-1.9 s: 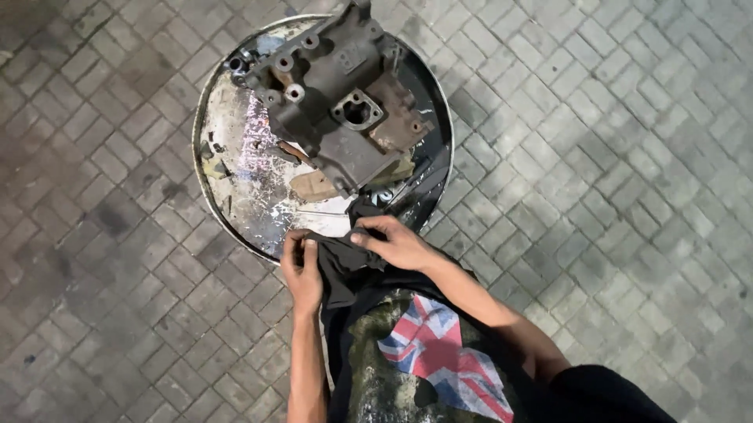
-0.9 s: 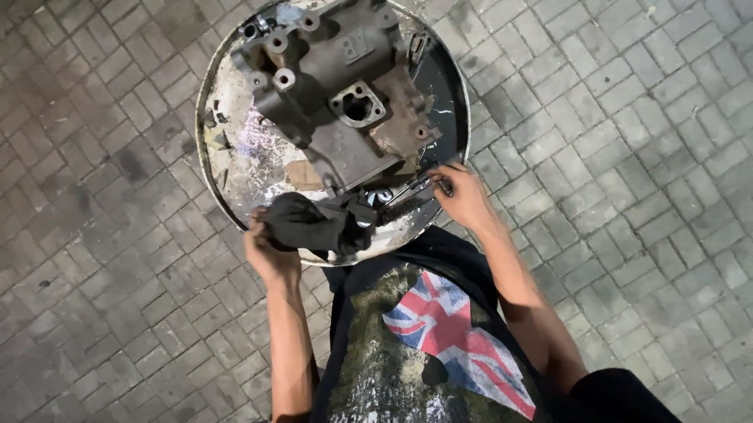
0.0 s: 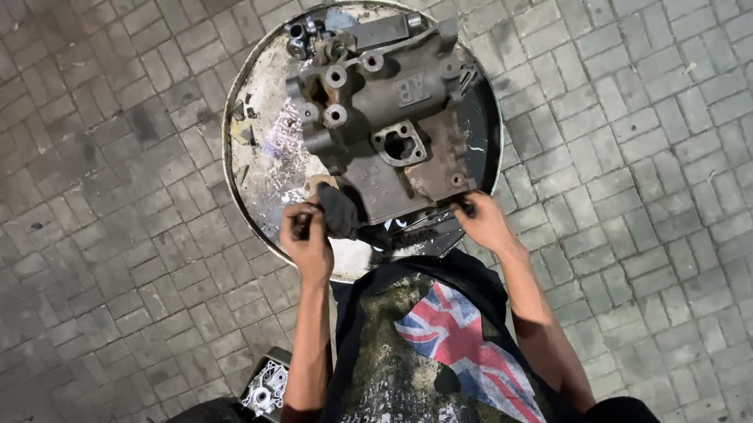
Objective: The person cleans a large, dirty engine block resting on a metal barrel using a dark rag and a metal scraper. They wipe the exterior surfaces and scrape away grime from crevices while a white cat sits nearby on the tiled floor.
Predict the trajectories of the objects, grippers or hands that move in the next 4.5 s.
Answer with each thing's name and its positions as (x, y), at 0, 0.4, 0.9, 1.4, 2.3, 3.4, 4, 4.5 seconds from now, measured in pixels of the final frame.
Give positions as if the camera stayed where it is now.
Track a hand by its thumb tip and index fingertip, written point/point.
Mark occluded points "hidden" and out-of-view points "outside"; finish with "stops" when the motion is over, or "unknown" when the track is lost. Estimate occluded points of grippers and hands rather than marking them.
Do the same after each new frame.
dark rag: (341, 214) (348, 209) (349, 214) (355, 238) (332, 222) (346, 221) (335, 216) (335, 216)
long dark scraper brush: (426, 226) (425, 224) (424, 227) (432, 223) (431, 223) (434, 229) (459, 249) (464, 215)
left hand: (319, 210)/(312, 214) (340, 171)/(320, 171) (347, 195)/(334, 194) (339, 238)/(338, 210) (303, 216)/(295, 207) (340, 247)/(321, 223) (327, 301)/(323, 281) (395, 336)/(403, 324)
right hand: (454, 211)/(456, 207) (457, 208)/(456, 205) (454, 214)/(451, 211) (469, 208)/(464, 199) (447, 219)/(447, 209) (454, 236)/(452, 216) (506, 270)/(489, 276) (485, 251)/(484, 236)

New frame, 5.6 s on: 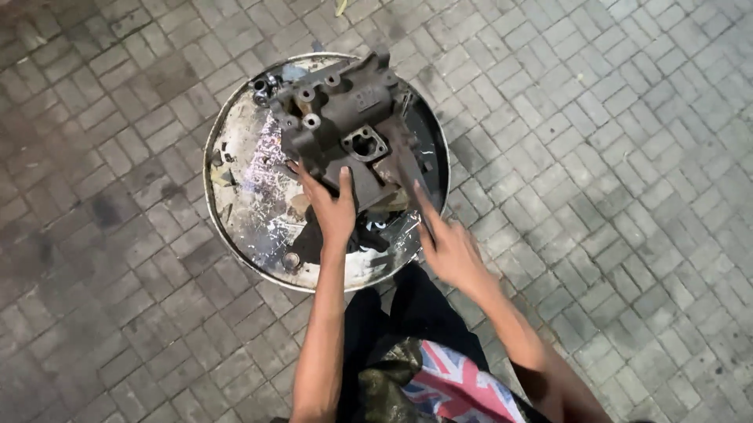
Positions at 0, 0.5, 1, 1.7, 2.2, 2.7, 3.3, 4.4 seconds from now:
long dark scraper brush: (414, 186) (398, 164) (405, 163) (396, 151) (398, 169) (407, 189) (398, 166) (399, 153)
right hand: (422, 228)/(413, 190) (405, 205)/(398, 169) (409, 194)/(409, 154) (400, 183)/(402, 145) (404, 211)/(400, 168) (408, 223)/(407, 187) (403, 205)/(397, 163) (403, 193)/(399, 151)

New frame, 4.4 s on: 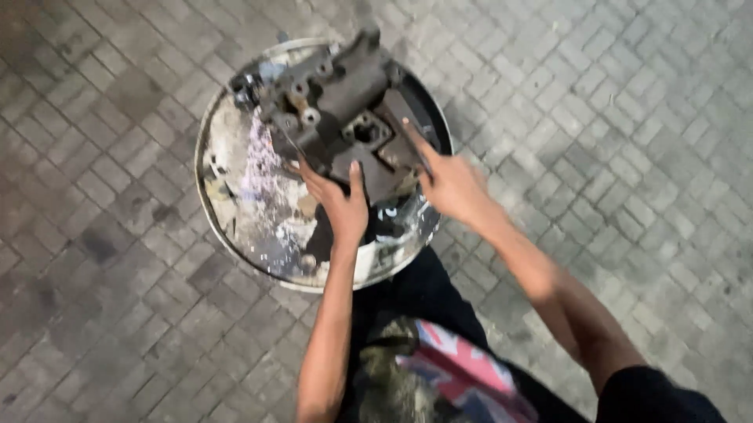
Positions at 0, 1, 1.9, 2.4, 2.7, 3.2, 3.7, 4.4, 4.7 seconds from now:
long dark scraper brush: (407, 132) (416, 131) (432, 159) (425, 134) (439, 153) (419, 126) (419, 134) (411, 127) (415, 136)
left hand: (353, 164)/(304, 155) (355, 164)/(305, 160) (355, 162)/(304, 163) (352, 164)/(303, 164) (351, 156)/(301, 158) (351, 164)/(301, 169) stops
right hand: (420, 173)/(406, 129) (432, 173)/(412, 131) (452, 208)/(435, 160) (441, 175)/(424, 131) (463, 199)/(446, 151) (436, 173)/(421, 117) (442, 186)/(419, 135) (425, 193)/(408, 131) (427, 208)/(411, 134)

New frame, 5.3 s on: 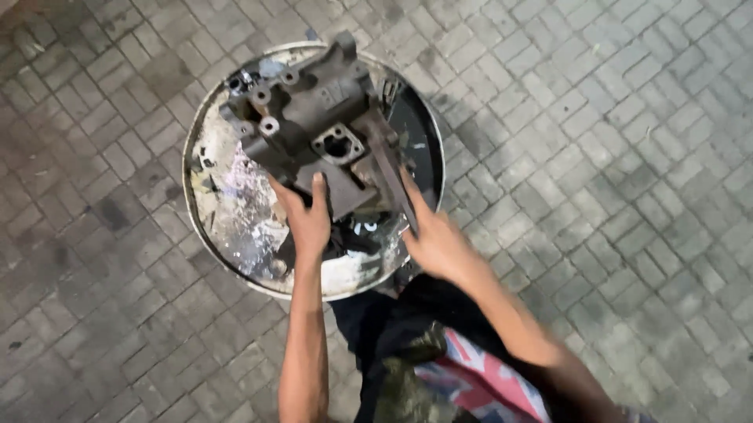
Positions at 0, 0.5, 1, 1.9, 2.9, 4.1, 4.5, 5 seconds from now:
long dark scraper brush: (392, 176) (378, 151) (392, 166) (396, 176) (381, 156) (394, 171) (389, 178) (370, 149)
left hand: (318, 174)/(267, 170) (315, 168)/(265, 163) (320, 176)/(271, 178) (322, 177)/(271, 177) (322, 209)/(277, 187) (312, 201)/(278, 183) stops
right hand: (400, 233)/(397, 174) (382, 201)/(383, 146) (405, 226)/(399, 161) (412, 229)/(403, 167) (401, 205)/(386, 145) (414, 223)/(405, 163) (409, 231)/(400, 171) (379, 204)/(377, 139)

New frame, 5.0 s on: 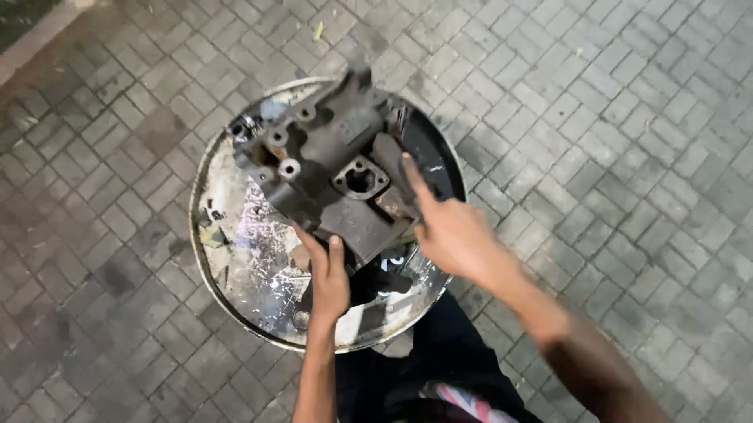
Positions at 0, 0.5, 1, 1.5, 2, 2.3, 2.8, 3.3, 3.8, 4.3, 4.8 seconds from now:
long dark scraper brush: (398, 174) (415, 197) (432, 217) (412, 186) (472, 202) (408, 178) (423, 200) (432, 220) (401, 171) (401, 163) (409, 192)
gray metal engine block: (339, 165) (339, 166) (340, 164) (339, 162) (336, 162) (336, 162) (340, 167) (335, 162) (329, 156) stops
left hand: (335, 238)/(297, 224) (334, 205)/(274, 202) (331, 202)/(272, 199) (324, 191)/(269, 186) (330, 199)/(269, 195) (325, 198)/(269, 195) (332, 198)/(275, 197) (329, 200)/(270, 189) (324, 201)/(273, 185) (319, 195)/(267, 180) (321, 196)/(266, 180)
right hand: (414, 235)/(404, 163) (430, 262)/(423, 185) (447, 286)/(433, 205) (423, 237)/(422, 177) (492, 246)/(473, 204) (435, 230)/(419, 193) (438, 233)/(420, 195) (439, 248)/(429, 213) (408, 206)/(402, 162) (415, 196)/(400, 158) (413, 230)/(408, 187)

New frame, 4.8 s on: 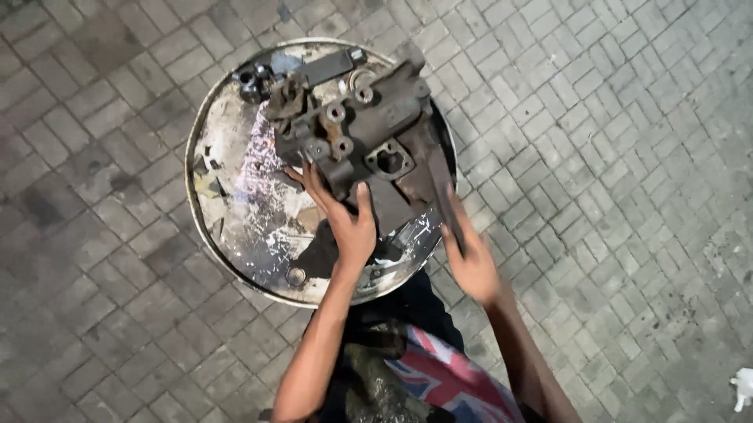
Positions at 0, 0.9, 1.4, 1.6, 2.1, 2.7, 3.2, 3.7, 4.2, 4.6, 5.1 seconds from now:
long dark scraper brush: (445, 194) (457, 241) (455, 248) (497, 221) (462, 225) (466, 212) (471, 181) (476, 206) (473, 208) (467, 206) (444, 216)
left hand: (360, 183)/(310, 160) (362, 186)/(314, 167) (366, 187)/(315, 172) (364, 185)/(312, 169) (361, 186)/(310, 171) (360, 185)/(308, 176) (361, 185)/(307, 171) (357, 176)/(302, 163) (361, 184)/(310, 169) stops
right hand: (445, 227)/(444, 189) (460, 269)/(465, 237) (445, 268)/(462, 253) (468, 249)/(515, 229) (463, 253)/(478, 216) (466, 242)/(466, 210) (466, 207)/(475, 170) (469, 227)/(477, 190) (463, 230)/(472, 193) (456, 229)/(461, 194) (441, 236)/(448, 213)

